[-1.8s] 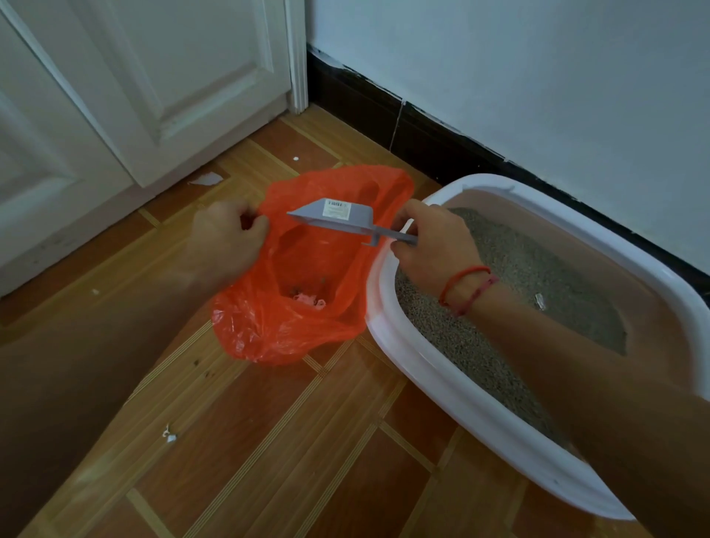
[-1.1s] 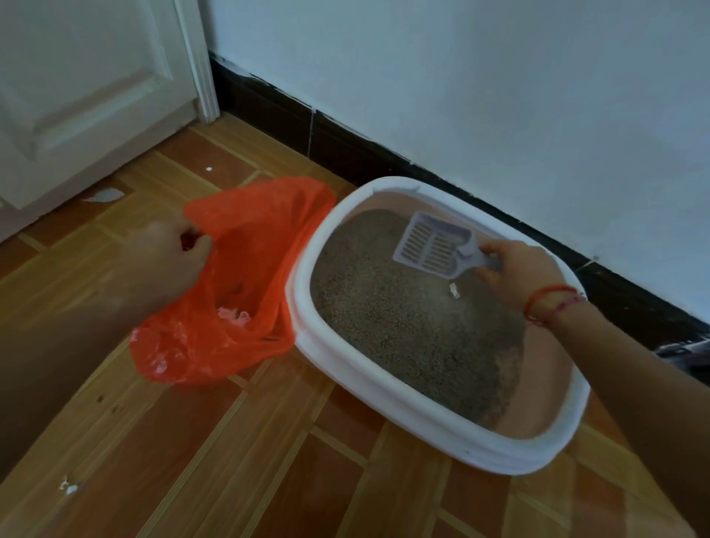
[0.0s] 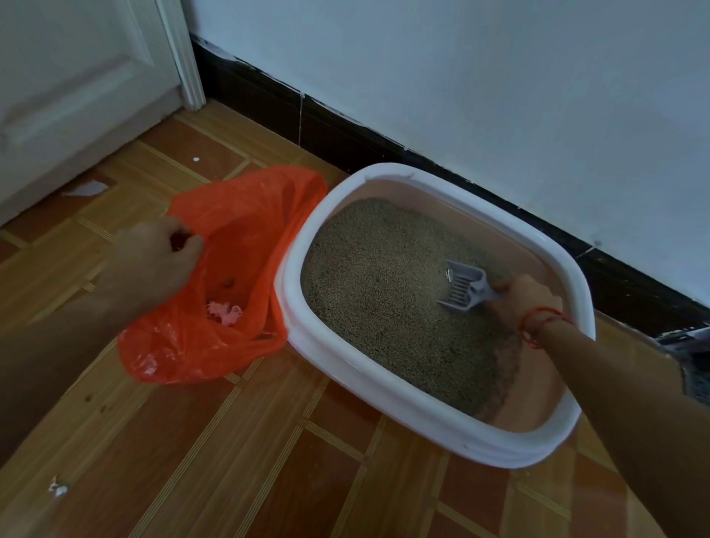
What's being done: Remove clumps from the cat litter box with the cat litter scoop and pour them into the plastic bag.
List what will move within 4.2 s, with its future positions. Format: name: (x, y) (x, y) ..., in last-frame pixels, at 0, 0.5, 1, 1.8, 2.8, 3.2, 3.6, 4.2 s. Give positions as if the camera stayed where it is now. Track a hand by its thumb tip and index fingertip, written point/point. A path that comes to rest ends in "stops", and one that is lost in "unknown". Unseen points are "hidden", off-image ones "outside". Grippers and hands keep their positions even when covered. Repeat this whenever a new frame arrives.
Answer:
grey plastic litter scoop: (468, 288) (463, 261) (463, 257) (409, 239) (238, 218) (323, 207) (476, 296) (490, 354)
red-orange plastic bag: (222, 280) (222, 277) (219, 280) (218, 277) (201, 281) (211, 283) (227, 281) (226, 282)
left hand: (203, 232)/(199, 238) (200, 226)/(200, 233) (195, 223)/(194, 232) (188, 222)/(190, 235) (151, 214)/(157, 229) (176, 223)/(180, 233) (213, 231)/(210, 236) (218, 236)/(218, 250)
right hand: (480, 292)/(480, 292) (495, 291)/(495, 274) (490, 291)/(495, 272) (439, 268)/(436, 249) (301, 212)/(296, 207) (370, 219)/(363, 211) (511, 297)/(521, 296) (530, 361)/(537, 358)

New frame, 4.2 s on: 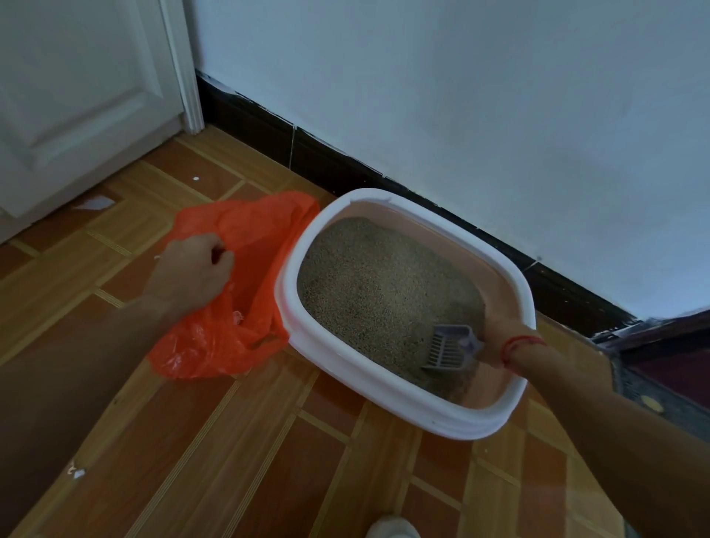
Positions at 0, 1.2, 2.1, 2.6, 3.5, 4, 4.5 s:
grey plastic litter scoop: (454, 348) (399, 296) (395, 287) (359, 262) (223, 252) (287, 236) (410, 284)
red-orange plastic bag: (236, 286) (234, 287) (237, 286) (232, 284) (213, 290) (217, 283) (231, 283)
left hand: (231, 248)/(230, 259) (227, 251)/(224, 256) (227, 248)/(225, 258) (212, 239)/(213, 251) (160, 228)/(164, 243) (179, 229)/(185, 244) (210, 238)/(212, 251)
right hand: (484, 353)/(490, 350) (420, 319)/(426, 311) (415, 314)/(421, 305) (387, 283)/(389, 275) (273, 243)/(270, 234) (322, 248)/(331, 242) (440, 290)/(439, 284)

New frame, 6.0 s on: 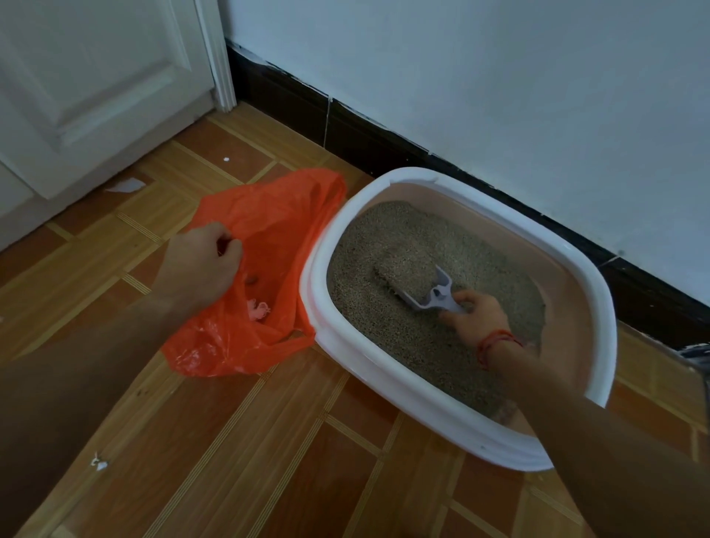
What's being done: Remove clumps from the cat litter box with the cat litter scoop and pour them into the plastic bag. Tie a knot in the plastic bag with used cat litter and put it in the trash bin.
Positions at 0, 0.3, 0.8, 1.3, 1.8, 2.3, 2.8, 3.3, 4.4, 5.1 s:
grey plastic litter scoop: (420, 282) (451, 280) (455, 268) (442, 270) (401, 244) (281, 200) (192, 184) (212, 207) (160, 281) (160, 281)
red-orange plastic bag: (255, 275) (257, 275) (255, 277) (255, 277) (250, 276) (163, 289) (85, 295) (82, 297) (82, 305) (61, 309)
left hand: (237, 234)/(238, 244) (244, 234)/(246, 245) (239, 232)/(240, 243) (239, 232)/(241, 243) (217, 222)/(221, 232) (82, 213)/(92, 223) outside outside/(6, 265) outside/(9, 267) outside
right hand: (440, 312)/(450, 297) (472, 311)/(480, 298) (471, 305)/(481, 291) (465, 307)/(471, 289) (432, 278)/(435, 259) (342, 240)/(345, 217) (271, 223)/(278, 221) (249, 247)/(262, 246) (99, 233)/(147, 227) (113, 177)/(126, 198)

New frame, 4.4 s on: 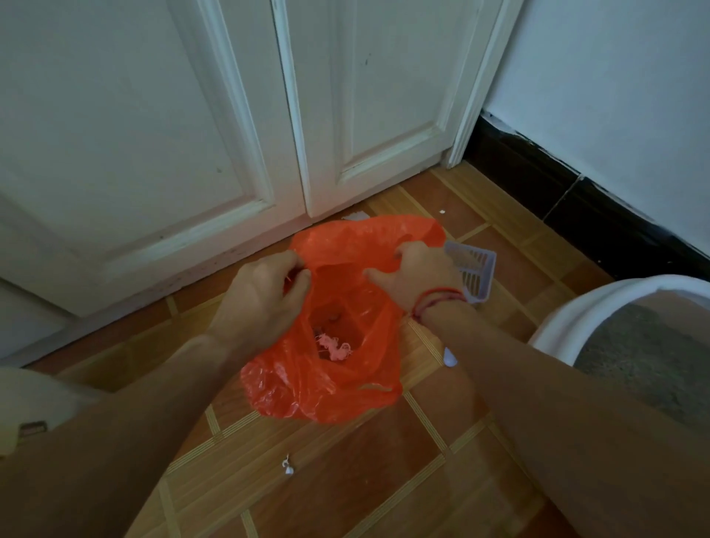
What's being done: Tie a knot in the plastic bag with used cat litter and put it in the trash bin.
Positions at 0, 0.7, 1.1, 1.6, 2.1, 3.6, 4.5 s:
red-orange plastic bag: (336, 324) (337, 329) (377, 324) (387, 299) (413, 331) (465, 328) (428, 358)
left hand: (309, 266)/(310, 279) (306, 269)/(301, 258) (360, 451)/(374, 396) (332, 325)/(352, 319) (399, 224)/(369, 233) (408, 179)/(433, 228) (420, 178)/(416, 233)
right hand: (362, 264)/(393, 267) (418, 229)/(419, 249) (466, 221)/(459, 237) (453, 289)/(460, 262) (418, 191)/(424, 238) (515, 158)/(512, 130) (522, 183)/(488, 188)

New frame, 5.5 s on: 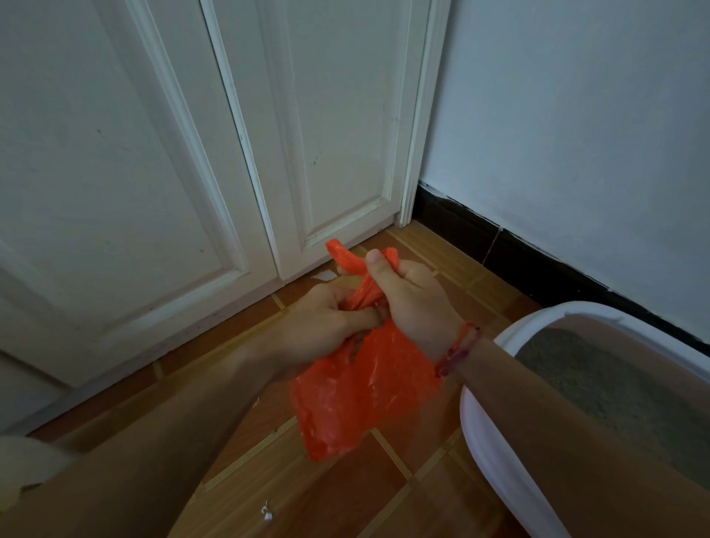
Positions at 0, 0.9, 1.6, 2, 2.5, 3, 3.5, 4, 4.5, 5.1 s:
red-orange plastic bag: (364, 375) (351, 387) (375, 340) (353, 308) (367, 338) (359, 343) (366, 354) (354, 345) (368, 362) (390, 360)
left hand: (385, 316)/(377, 334) (360, 302)/(379, 311) (314, 278)/(318, 282) (259, 299)/(262, 306) (286, 289)/(294, 299) (331, 276)/(335, 287) (344, 315)/(344, 315) (355, 299)/(345, 290) (374, 327)/(381, 307) (404, 339)/(380, 328)
right hand: (367, 247)/(353, 292) (371, 291)/(358, 285) (414, 257)/(410, 282) (455, 279)/(445, 295) (454, 272)/(434, 293) (385, 321)/(383, 296) (385, 305)/(385, 305) (369, 310)/(377, 316) (369, 312)/(369, 290) (391, 318)/(398, 305)

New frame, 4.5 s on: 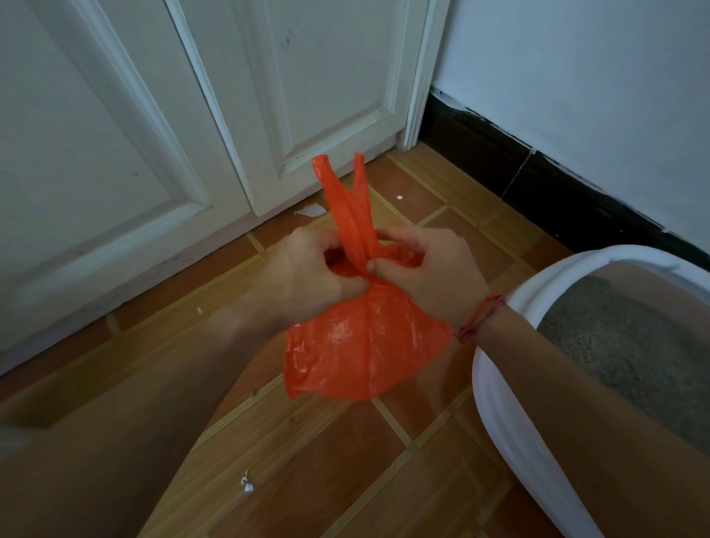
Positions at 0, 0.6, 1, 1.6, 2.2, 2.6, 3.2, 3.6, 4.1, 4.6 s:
red-orange plastic bag: (364, 325) (395, 331) hidden hidden hidden hidden hidden hidden hidden hidden
left hand: (372, 281)/(382, 254) (416, 304)/(381, 284) unknown
right hand: (366, 261)/(366, 230) (399, 274)/(409, 254) unknown

